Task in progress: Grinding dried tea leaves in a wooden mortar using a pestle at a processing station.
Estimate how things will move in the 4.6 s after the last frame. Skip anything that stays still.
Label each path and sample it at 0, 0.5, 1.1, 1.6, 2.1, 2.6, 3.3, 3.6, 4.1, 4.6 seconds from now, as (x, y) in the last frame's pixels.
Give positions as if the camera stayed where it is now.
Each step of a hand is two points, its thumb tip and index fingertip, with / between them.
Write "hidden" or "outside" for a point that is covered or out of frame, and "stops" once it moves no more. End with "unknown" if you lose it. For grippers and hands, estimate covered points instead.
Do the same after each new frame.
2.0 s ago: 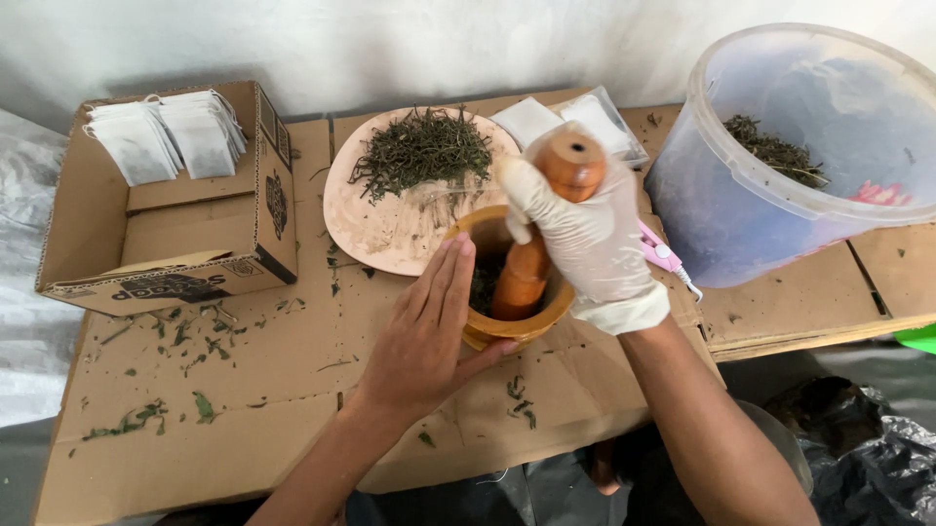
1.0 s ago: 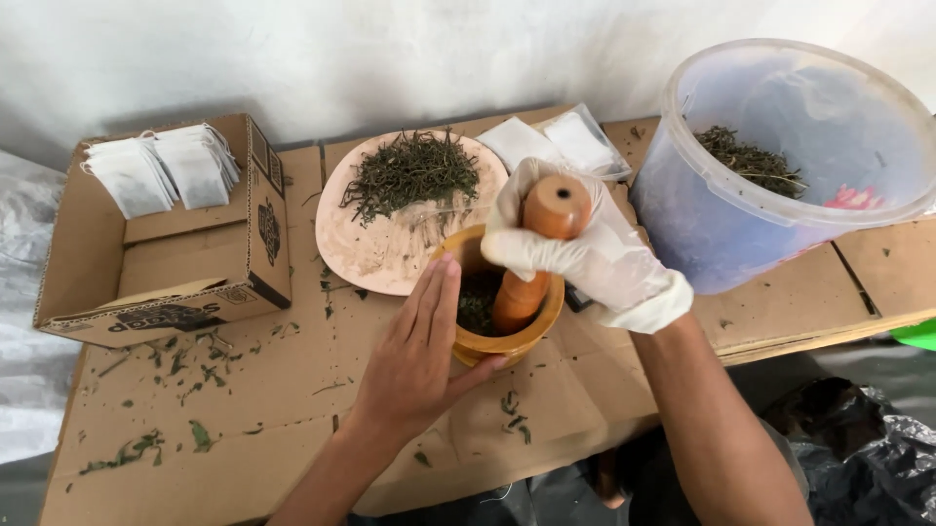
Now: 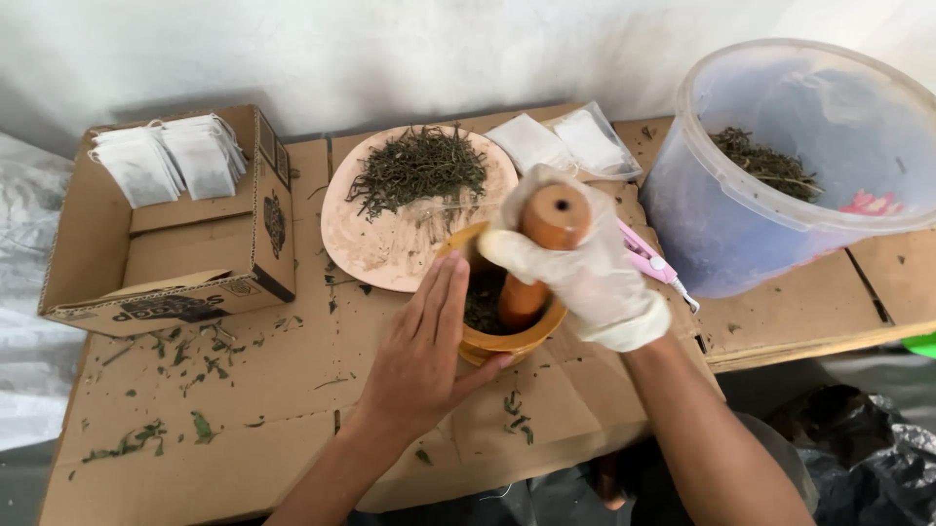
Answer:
wooden pestle: (541, 254) (541, 255) (521, 249) (515, 239) (533, 233) (545, 241) (543, 231) (511, 247) (520, 237) (529, 243)
right hand: (489, 246)/(514, 232) (508, 212)/(536, 221) (479, 218)/(510, 213) (465, 216)/(490, 213) (496, 196)/(523, 205) (477, 215)/(507, 208) (488, 189)/(526, 211) (446, 214)/(480, 221) (471, 196)/(502, 206) (473, 207)/(508, 219)

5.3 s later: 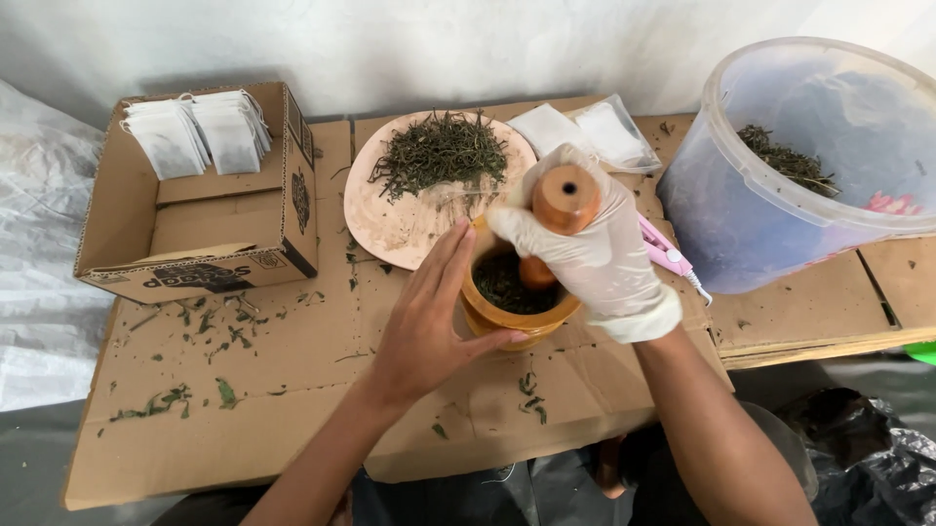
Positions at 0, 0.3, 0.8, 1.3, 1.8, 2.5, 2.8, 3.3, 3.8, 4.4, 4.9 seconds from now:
wooden pestle: (553, 229) (545, 230) (544, 223) (508, 263) (549, 251) (535, 234) (551, 257) (556, 251) (569, 245) (532, 239) (540, 231)
left hand: (524, 338)/(476, 230) (530, 358)/(481, 235) (532, 352)/(486, 236) (532, 350)/(494, 264) (531, 352)/(486, 241) (532, 346)/(487, 243) stops
right hand: (488, 210)/(522, 212) (526, 174)/(548, 195) (504, 211)/(527, 202) (445, 256)/(473, 243) (496, 233)/(528, 233) (492, 208)/(518, 210) (513, 242)/(512, 235) (489, 227)/(526, 235) (509, 207)/(546, 215) (467, 224)/(497, 219) (489, 201)/(509, 195)

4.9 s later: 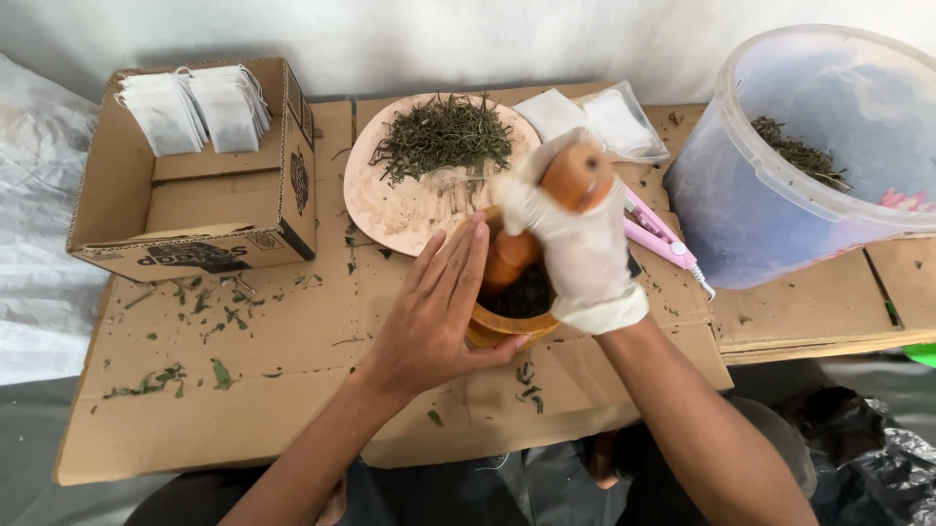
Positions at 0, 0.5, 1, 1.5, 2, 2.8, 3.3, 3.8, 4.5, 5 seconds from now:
wooden pestle: (544, 218) (534, 227) (535, 227) (541, 220) (540, 227) (546, 233) (548, 230) (554, 235) (547, 216) (551, 211)
right hand: (492, 185)/(513, 180) (491, 193)/(521, 200) (478, 195)/(511, 187) (501, 183)/(523, 204) (486, 193)/(518, 195) (488, 185)/(521, 202) (486, 201)/(514, 195) (525, 176)/(543, 173) (499, 183)/(529, 199) (517, 175)/(551, 171)

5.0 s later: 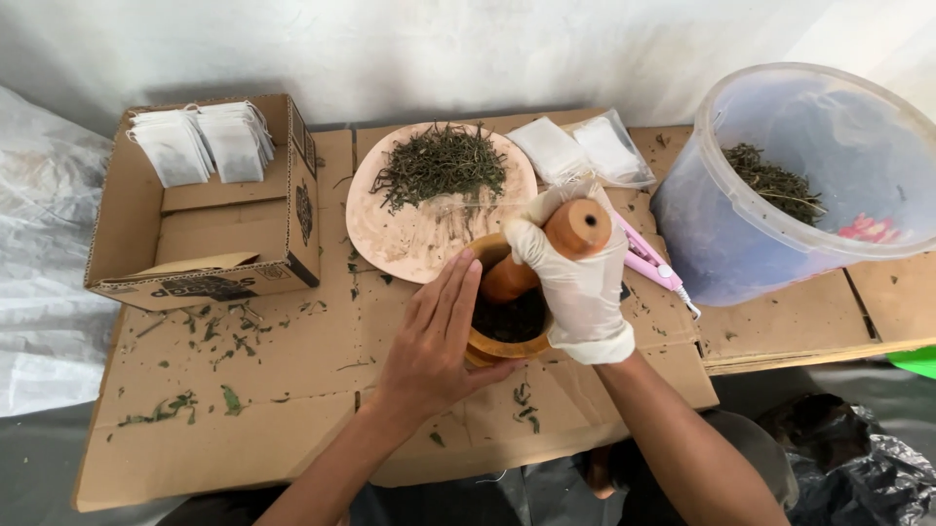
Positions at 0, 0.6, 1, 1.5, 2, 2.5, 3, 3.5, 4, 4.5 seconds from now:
wooden pestle: (544, 253) (558, 266) (546, 276) (551, 277) (548, 264) (548, 252) (534, 262) (538, 268) (542, 260) (531, 273)
right hand: (513, 219)/(544, 217) (508, 233)/(537, 245) (495, 257)/(524, 241) (492, 267)/(520, 250) (484, 254)/(521, 241) (512, 223)/(546, 219) (489, 246)/(518, 233) (502, 231)/(527, 237) (509, 221)/(537, 229) (480, 251)/(507, 261)

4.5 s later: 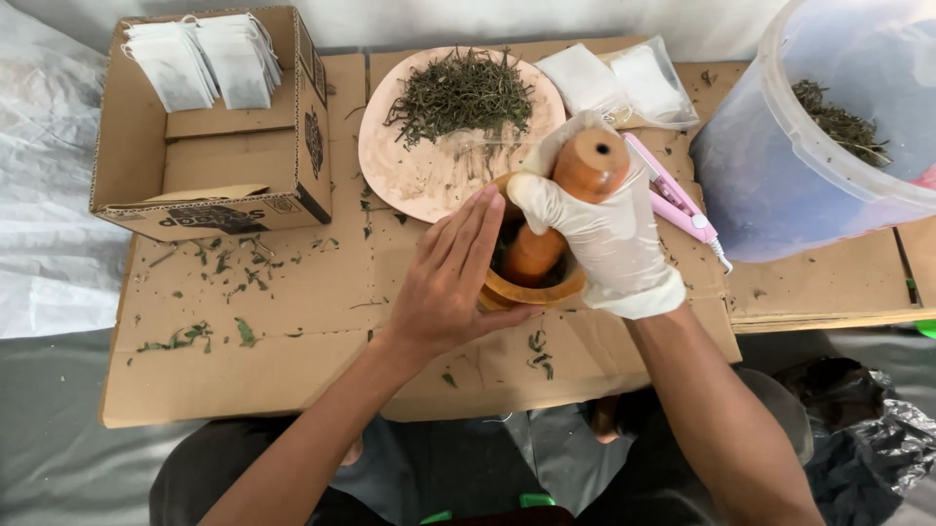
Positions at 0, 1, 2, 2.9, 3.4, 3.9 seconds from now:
right hand: (506, 182)/(536, 194) (522, 172)/(546, 161) (514, 163)/(542, 160) (532, 152)/(546, 181) (530, 147)/(558, 177) (513, 164)/(545, 183)

